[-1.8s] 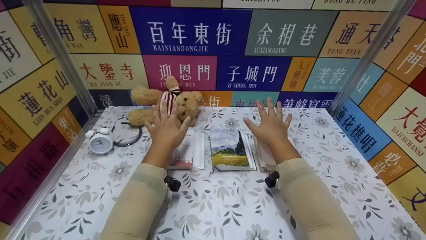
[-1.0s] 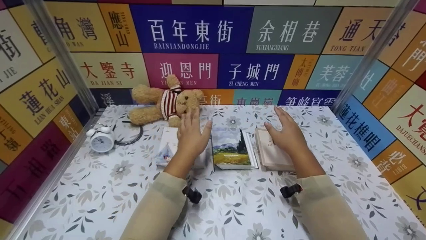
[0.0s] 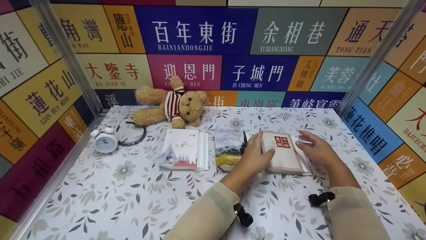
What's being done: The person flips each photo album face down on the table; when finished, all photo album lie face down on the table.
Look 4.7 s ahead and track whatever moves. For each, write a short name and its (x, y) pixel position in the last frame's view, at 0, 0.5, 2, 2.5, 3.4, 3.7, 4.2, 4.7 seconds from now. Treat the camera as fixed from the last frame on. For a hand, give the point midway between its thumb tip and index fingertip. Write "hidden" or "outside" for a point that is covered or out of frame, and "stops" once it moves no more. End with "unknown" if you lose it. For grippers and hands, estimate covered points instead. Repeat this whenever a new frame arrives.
beige photo album with red seal characters: (283, 153) (284, 152) (279, 147) (278, 144) (285, 140) (288, 140) (290, 141) (286, 143)
left hand: (270, 136) (268, 148) (273, 137) (275, 134) (285, 136) (289, 136) (292, 146) (287, 152)
right hand: (301, 132) (298, 142) (285, 141) (281, 136) (293, 120) (297, 121) (305, 125) (305, 128)

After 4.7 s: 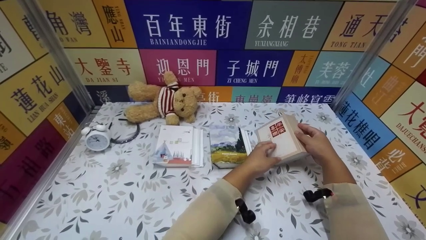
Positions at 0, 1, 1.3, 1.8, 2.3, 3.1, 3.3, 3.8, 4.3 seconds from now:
left hand: (282, 148) (279, 147) (278, 143) (258, 120) (229, 115) (218, 123) (218, 125) (216, 131) (211, 131)
right hand: (300, 124) (302, 135) (302, 131) (277, 120) (255, 116) (249, 125) (248, 127) (243, 134) (236, 139)

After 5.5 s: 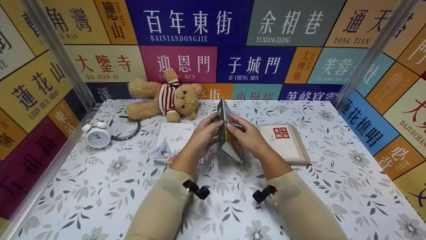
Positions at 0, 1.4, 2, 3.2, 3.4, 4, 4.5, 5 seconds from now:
left hand: (224, 114) (230, 116) (235, 125) (234, 140) (234, 140) (230, 131) (207, 120) (172, 115)
right hand: (232, 117) (241, 113) (243, 116) (248, 131) (247, 131) (245, 127) (221, 122) (196, 125)

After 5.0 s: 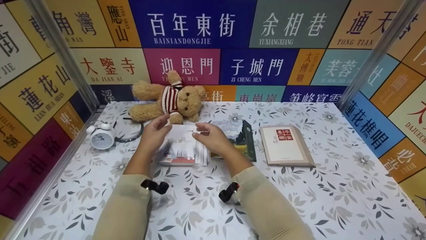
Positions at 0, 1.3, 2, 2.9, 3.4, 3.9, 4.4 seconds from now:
white photo album with light blue spine: (182, 146) (180, 143) (186, 136) (187, 138) (188, 137) (185, 140) (182, 143)
left hand: (175, 116) (171, 126) (179, 114) (188, 116) (187, 117) (185, 130) (182, 134)
right hand: (199, 127) (196, 146) (191, 135) (195, 122) (199, 124) (198, 130) (198, 135)

